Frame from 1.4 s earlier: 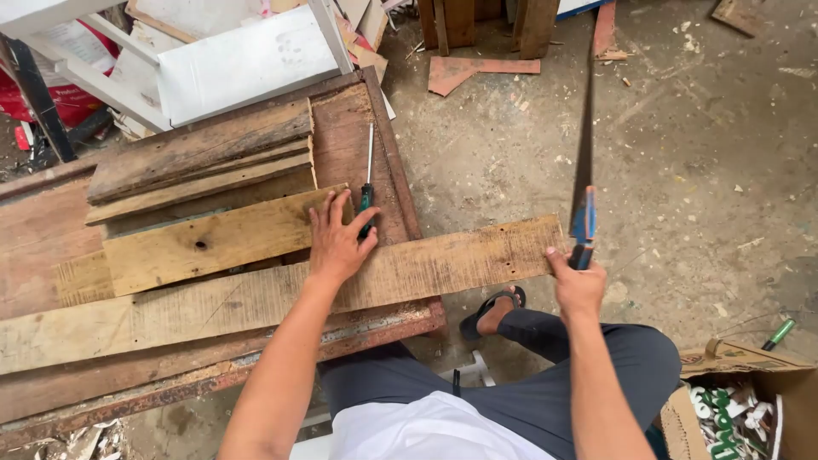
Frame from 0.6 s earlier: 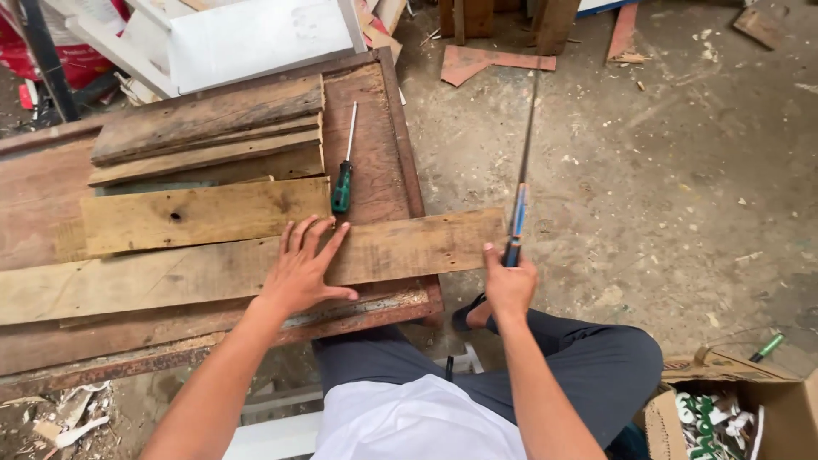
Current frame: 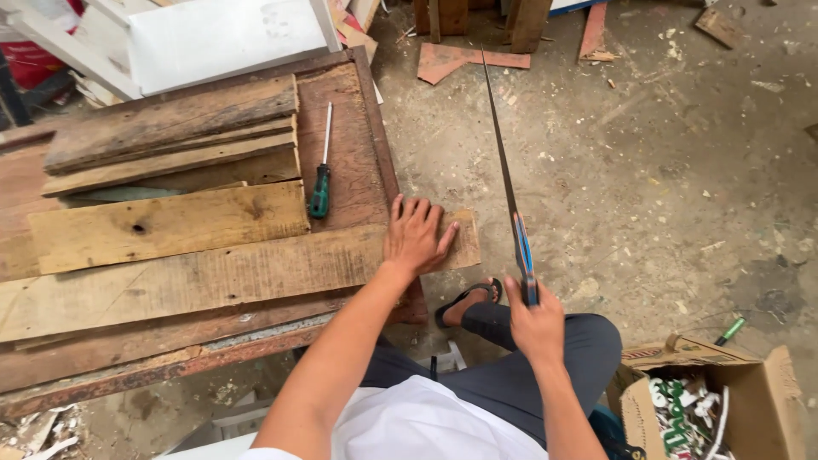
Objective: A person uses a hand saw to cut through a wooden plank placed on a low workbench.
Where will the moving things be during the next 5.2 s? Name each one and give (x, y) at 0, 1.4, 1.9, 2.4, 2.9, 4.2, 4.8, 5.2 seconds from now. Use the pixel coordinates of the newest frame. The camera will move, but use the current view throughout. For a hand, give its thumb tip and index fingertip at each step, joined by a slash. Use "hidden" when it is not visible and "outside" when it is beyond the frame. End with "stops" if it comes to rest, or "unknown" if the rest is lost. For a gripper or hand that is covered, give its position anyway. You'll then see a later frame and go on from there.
hand saw with blue and orange handle: (514, 215) (495, 278) (503, 293) (496, 288) (489, 267) (473, 218) (477, 237) (487, 286)
long pale plank with saw marks: (236, 273) (265, 250) (267, 254) stops
left hand: (456, 226)/(438, 215) (452, 198)/(426, 202) (452, 206)/(427, 211) stops
right hand: (509, 280)/(513, 309) (530, 360)/(513, 390) (540, 376)/(522, 402) (529, 368)/(512, 389) (524, 347)/(512, 367) (494, 284)/(488, 311) (499, 307)/(492, 332) (512, 369)/(499, 370)

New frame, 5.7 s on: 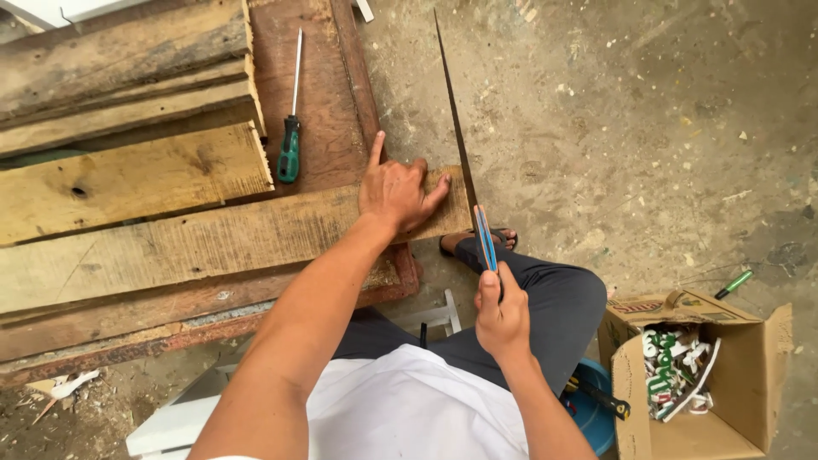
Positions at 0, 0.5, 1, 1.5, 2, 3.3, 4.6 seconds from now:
hand saw with blue and orange handle: (470, 192) (498, 322) (475, 219) (479, 223) (485, 277) (468, 191) (492, 289)
right hand: (490, 275)/(483, 300) (520, 416)/(521, 404) (493, 309)/(488, 331) (500, 307)/(488, 328) (504, 371)/(496, 364) (485, 274)/(480, 295) (517, 377)/(501, 384)

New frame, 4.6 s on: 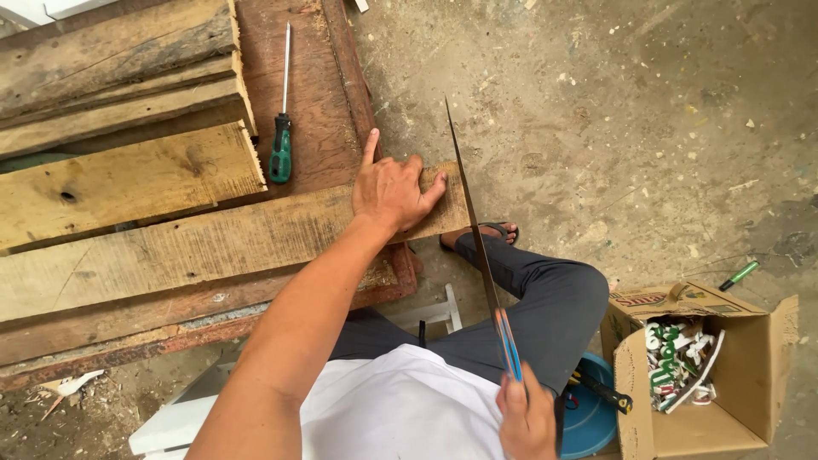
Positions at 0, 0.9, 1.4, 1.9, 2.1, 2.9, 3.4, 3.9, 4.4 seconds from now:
hand saw with blue and orange handle: (491, 287) (480, 248) (484, 262) (465, 179) (471, 212) (466, 180) (471, 203) (480, 236) (498, 317)
right hand: (516, 378)/(500, 384) (506, 337)/(494, 356) (506, 364)/(496, 355) (487, 257)/(479, 287) (492, 302)/(489, 327) (487, 262)/(474, 288) (494, 291)/(481, 312) (508, 326)/(496, 347) (526, 409)/(521, 402)

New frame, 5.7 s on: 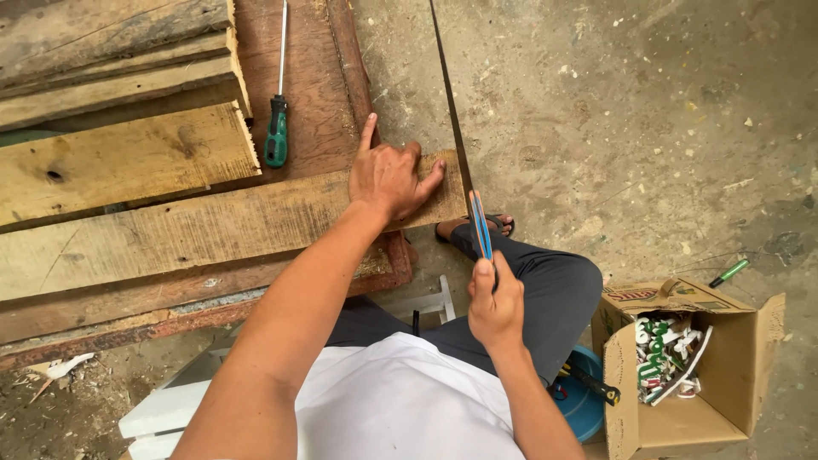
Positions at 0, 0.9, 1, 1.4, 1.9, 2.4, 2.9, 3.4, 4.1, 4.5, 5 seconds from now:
hand saw with blue and orange handle: (465, 179) (477, 245) (490, 300) (472, 206) (494, 324) (468, 194) (495, 316) (473, 223) (468, 186) (484, 276) (467, 180)
right hand: (483, 263)/(479, 287) (495, 334)/(486, 350) (510, 393)/(502, 379) (487, 294)/(481, 314) (517, 413)/(515, 400) (482, 280)/(474, 300) (521, 407)/(507, 392) (491, 313)/(484, 331) (484, 265)/(474, 288) (501, 369)/(486, 376) (482, 263)/(477, 287)

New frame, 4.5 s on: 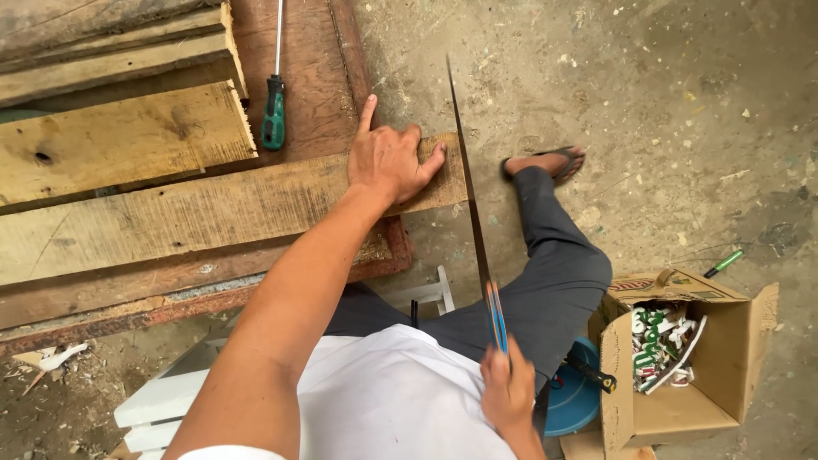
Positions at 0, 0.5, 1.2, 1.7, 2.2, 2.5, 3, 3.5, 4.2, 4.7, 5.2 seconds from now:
hand saw with blue and orange handle: (483, 262) (468, 163) (468, 173) (492, 305) (472, 205) (495, 303) (466, 162) (482, 234) (468, 173) (446, 180) (490, 342)
long pale plank with saw marks: (230, 208) (230, 207) (226, 209) (234, 207) (228, 208) (234, 206) (227, 208) (236, 212) (233, 209) (211, 216) (223, 209)
left hand: (443, 144)/(412, 136) (446, 142)/(413, 139) (443, 143)/(415, 145) (446, 143)/(412, 149) (439, 145)/(410, 150) (443, 143)/(412, 142) (440, 146)/(412, 151) (444, 148)/(410, 141) (445, 149)/(408, 147) (425, 160)/(397, 149) (428, 156)/(397, 155)
right hand: (500, 353)/(484, 362) (483, 247)/(477, 272) (483, 259)/(472, 279) (508, 402)/(492, 405) (489, 292)/(475, 312) (522, 388)/(499, 382) (489, 242)/(469, 268) (509, 341)/(488, 343) (490, 265)/(474, 275) (463, 275)/(455, 300) (506, 435)/(527, 422)

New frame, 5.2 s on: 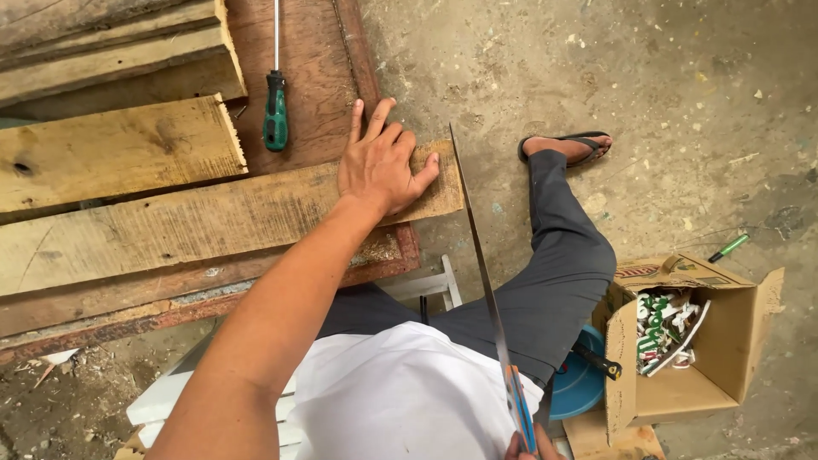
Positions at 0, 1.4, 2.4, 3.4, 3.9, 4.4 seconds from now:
hand saw with blue and orange handle: (500, 339) (477, 231) (466, 178) (480, 228) (496, 310) (463, 172)
left hand: (438, 156)/(405, 153) (442, 155)/(406, 154) (440, 154)/(409, 145) (441, 135)/(402, 138) stops
right hand: (518, 431)/(538, 418) (497, 318)/(497, 279) (487, 258)/(480, 236) (502, 311)/(497, 274) (515, 389)/(516, 356) (481, 249)/(483, 214)

